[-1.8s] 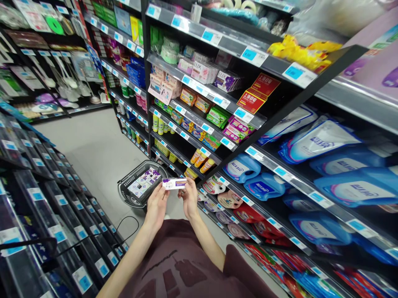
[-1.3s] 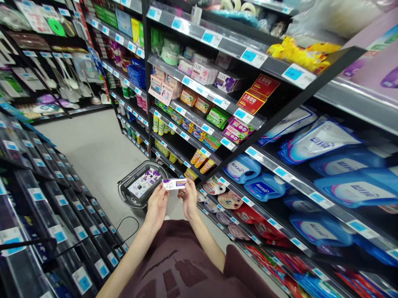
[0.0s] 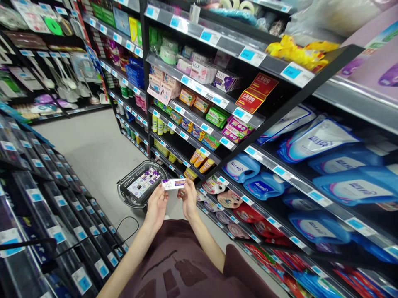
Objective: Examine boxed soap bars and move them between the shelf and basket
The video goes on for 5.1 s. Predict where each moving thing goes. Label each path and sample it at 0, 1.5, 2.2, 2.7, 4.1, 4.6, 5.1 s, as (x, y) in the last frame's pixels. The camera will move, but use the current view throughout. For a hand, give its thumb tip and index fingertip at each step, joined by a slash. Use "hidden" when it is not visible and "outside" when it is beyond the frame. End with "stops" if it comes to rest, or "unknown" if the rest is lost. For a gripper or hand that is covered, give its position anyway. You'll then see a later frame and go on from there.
purple and white LUX soap box: (173, 184) (166, 181) (170, 180) (165, 182) (169, 186) (166, 192) (167, 193)
left hand: (164, 187)/(164, 184) (160, 187)/(161, 182) (165, 190)/(165, 181) (165, 191)/(164, 182) (174, 195)/(166, 182) (177, 202)/(163, 184) (177, 201)/(164, 185)
right hand: (185, 184)/(185, 181) (170, 196)/(180, 182) (174, 199)/(171, 195) (170, 200)/(167, 196) (173, 200)/(182, 191) (172, 202)/(180, 188) (174, 199)/(176, 188)

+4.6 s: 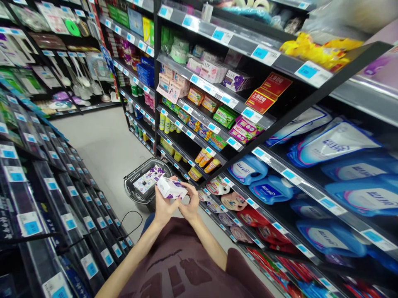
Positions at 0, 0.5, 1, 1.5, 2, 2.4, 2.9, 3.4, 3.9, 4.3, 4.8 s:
purple and white LUX soap box: (172, 188) (172, 189) (179, 182) (178, 183) (178, 184) (177, 184) (177, 184) (172, 183) (180, 184) stops
left hand: (182, 198)/(169, 180) (182, 197)/(170, 180) (168, 186)/(166, 181) (166, 186)/(166, 182) (164, 186)/(165, 185) (164, 186)/(165, 186) (164, 186)/(166, 186) (158, 185)/(163, 185) (169, 185)/(168, 177) (171, 185)/(170, 179) (172, 187)/(168, 180)
right hand: (177, 198)/(185, 185) (179, 195)/(182, 185) (187, 186)/(183, 185) (187, 186)/(183, 186) (186, 188)/(187, 190) (185, 187)/(187, 190) (185, 187)/(187, 190) (174, 198)/(184, 178) (188, 186)/(187, 184) stops

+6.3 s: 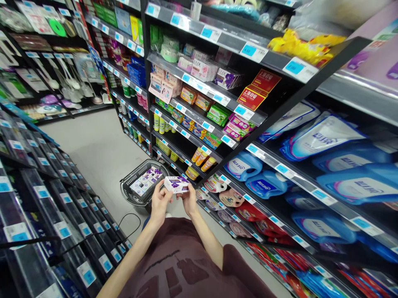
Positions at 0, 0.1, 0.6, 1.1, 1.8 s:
left hand: (172, 190)/(166, 180) (172, 190)/(167, 179) (166, 187)/(164, 181) (162, 188)/(161, 183) (161, 187)/(161, 183)

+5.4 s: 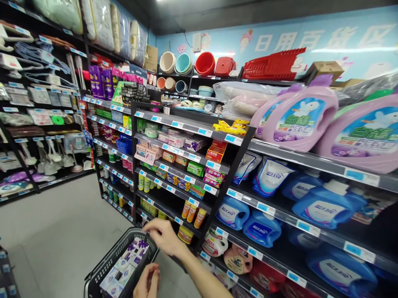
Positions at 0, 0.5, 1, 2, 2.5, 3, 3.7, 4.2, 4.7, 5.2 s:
right hand: (153, 229)/(143, 232) (159, 266)/(151, 278) (163, 269)/(153, 289) (162, 268)/(155, 283) (162, 270)/(159, 286) (161, 270)/(157, 287) stops

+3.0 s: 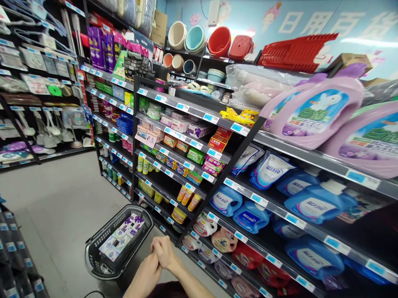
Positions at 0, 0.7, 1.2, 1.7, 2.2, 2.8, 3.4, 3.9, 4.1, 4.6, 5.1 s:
left hand: (159, 261)/(166, 258) (157, 261)/(162, 260) (157, 261)/(160, 262) (154, 260)/(158, 262) (157, 262)/(159, 263) (158, 264)/(159, 261) (157, 263)/(158, 262) (159, 264)/(161, 262) (159, 265)/(161, 263) (149, 259)/(151, 256) (139, 277)/(144, 268)
right hand: (155, 242)/(151, 255) (154, 241)/(149, 254) (155, 241)/(150, 256) (152, 239)/(148, 256) (153, 241)/(150, 256) (153, 240)/(150, 256) (152, 240)/(150, 256) (152, 241)/(151, 257) (151, 242)/(151, 258) (140, 239)/(139, 254) (132, 258)/(131, 269)

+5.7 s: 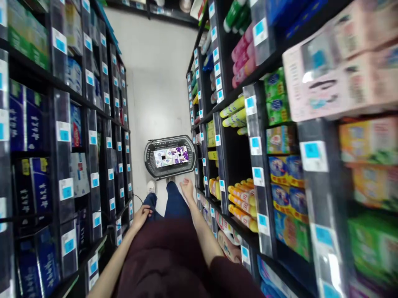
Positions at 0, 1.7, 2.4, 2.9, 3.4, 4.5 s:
purple and white LUX soap box: (183, 154) hidden (151, 213) (158, 212) (164, 227) (159, 235)
left hand: (150, 208)/(153, 207) (146, 215)/(149, 214) (139, 211)/(143, 210) (147, 216)/(156, 203) (151, 231)/(157, 219) (160, 247)/(159, 213)

